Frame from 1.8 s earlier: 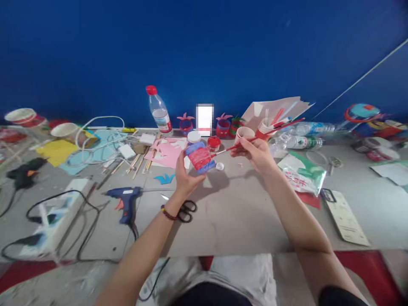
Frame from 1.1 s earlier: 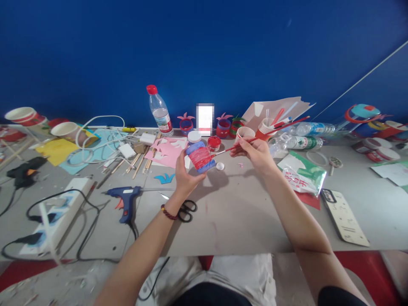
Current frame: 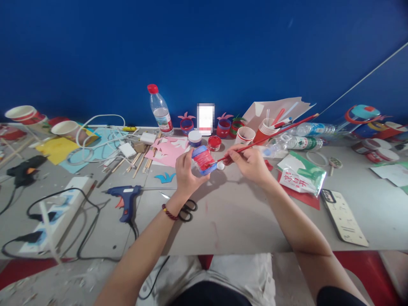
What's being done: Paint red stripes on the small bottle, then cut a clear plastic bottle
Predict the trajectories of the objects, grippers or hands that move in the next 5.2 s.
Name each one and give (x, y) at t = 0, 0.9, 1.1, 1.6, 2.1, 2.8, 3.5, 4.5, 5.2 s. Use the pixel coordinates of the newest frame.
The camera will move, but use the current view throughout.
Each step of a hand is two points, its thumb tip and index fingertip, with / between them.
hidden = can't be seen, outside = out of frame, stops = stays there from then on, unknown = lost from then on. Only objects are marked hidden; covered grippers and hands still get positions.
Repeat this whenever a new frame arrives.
right hand: (225, 151)/(226, 159) (224, 151)/(224, 158) (228, 148)/(227, 156) (226, 150)/(224, 156) (225, 150)/(225, 158) (225, 152)/(223, 158) (228, 149)/(226, 154) (226, 152)/(223, 156) (233, 146)/(231, 149)

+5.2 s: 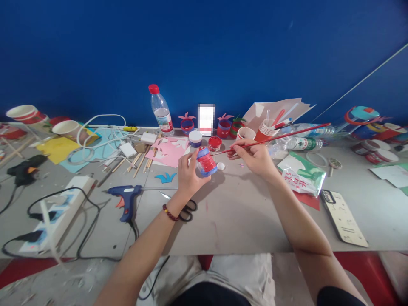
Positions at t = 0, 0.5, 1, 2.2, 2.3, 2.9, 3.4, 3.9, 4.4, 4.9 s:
long red paintbrush: (269, 139) (261, 144) (268, 141) (269, 166) (269, 166) (270, 157) (270, 176) (273, 163) (271, 161) (271, 172)
right hand: (233, 146)/(231, 149) (223, 155)/(224, 157) (231, 148)/(232, 152) (222, 168)/(217, 170) (221, 167)/(217, 170) (230, 156)/(227, 159) (222, 169)/(217, 170) (225, 163)/(221, 164) (228, 159)/(225, 161) (221, 169)/(216, 171)

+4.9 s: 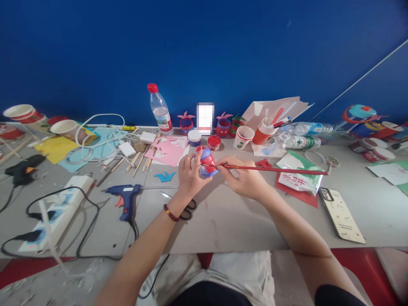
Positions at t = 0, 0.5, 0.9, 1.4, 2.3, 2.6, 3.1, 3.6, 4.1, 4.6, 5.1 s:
long red paintbrush: (270, 169) (272, 154) (269, 164) (262, 169) (264, 178) (260, 175) (264, 158) (260, 178) (257, 165) (257, 167) (255, 171)
right hand: (220, 167)/(215, 169) (231, 154)/(228, 158) (225, 162)/(221, 164) (219, 168)/(215, 170) (219, 170)/(216, 172) (218, 171)/(214, 173) (228, 159)/(225, 162) (218, 171)/(215, 174) (222, 165)/(219, 168) (222, 166)/(219, 167) (216, 170)/(213, 173)

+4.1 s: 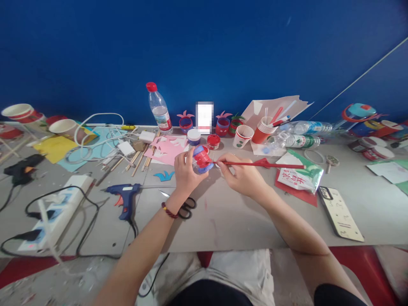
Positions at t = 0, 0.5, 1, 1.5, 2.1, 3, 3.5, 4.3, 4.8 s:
long red paintbrush: (255, 164) (255, 166) (253, 169) (262, 153) (263, 168) (271, 151) (275, 134) (272, 133) (270, 134)
left hand: (205, 167)/(194, 148) (204, 167)/(192, 148) (204, 167)/(193, 148) (204, 167)/(193, 148) (205, 168)/(193, 149) (204, 168)/(193, 147) (207, 170)/(192, 149) (214, 176)/(201, 152) (207, 174)/(199, 150)
right hand: (220, 164)/(218, 166) (221, 164)/(217, 166) (215, 169)/(212, 172) (228, 156)/(227, 159) (219, 169)/(215, 172) (229, 156)/(227, 161) (238, 141)/(238, 147) (240, 140)/(241, 144) (238, 141)/(238, 146)

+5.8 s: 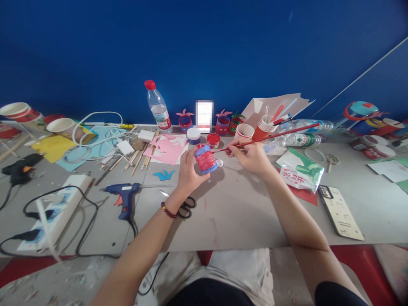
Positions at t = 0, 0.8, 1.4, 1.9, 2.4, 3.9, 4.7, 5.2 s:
long red paintbrush: (265, 139) (263, 153) (265, 143) (267, 149) (266, 145) (270, 140) (278, 150) (275, 142)
left hand: (206, 171)/(198, 149) (205, 170)/(198, 148) (205, 170)/(196, 149) (204, 170)/(196, 148) (205, 169)/(194, 149) (205, 166)/(189, 148) stops
right hand: (229, 146)/(229, 151) (222, 158)/(219, 162) (228, 148)/(227, 151) (225, 155)/(223, 161) (226, 153)/(224, 158) (231, 149)/(231, 154) (229, 156)/(226, 161) (231, 148)/(231, 153)

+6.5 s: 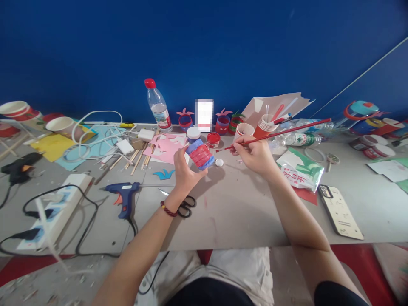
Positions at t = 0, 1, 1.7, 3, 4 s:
long red paintbrush: (270, 137) (273, 144) (279, 140) (270, 142) (270, 142)
right hand: (234, 145)/(233, 150) (229, 153)/(226, 158) (233, 147)/(233, 151) (227, 152)/(225, 155) (229, 153)/(227, 156)

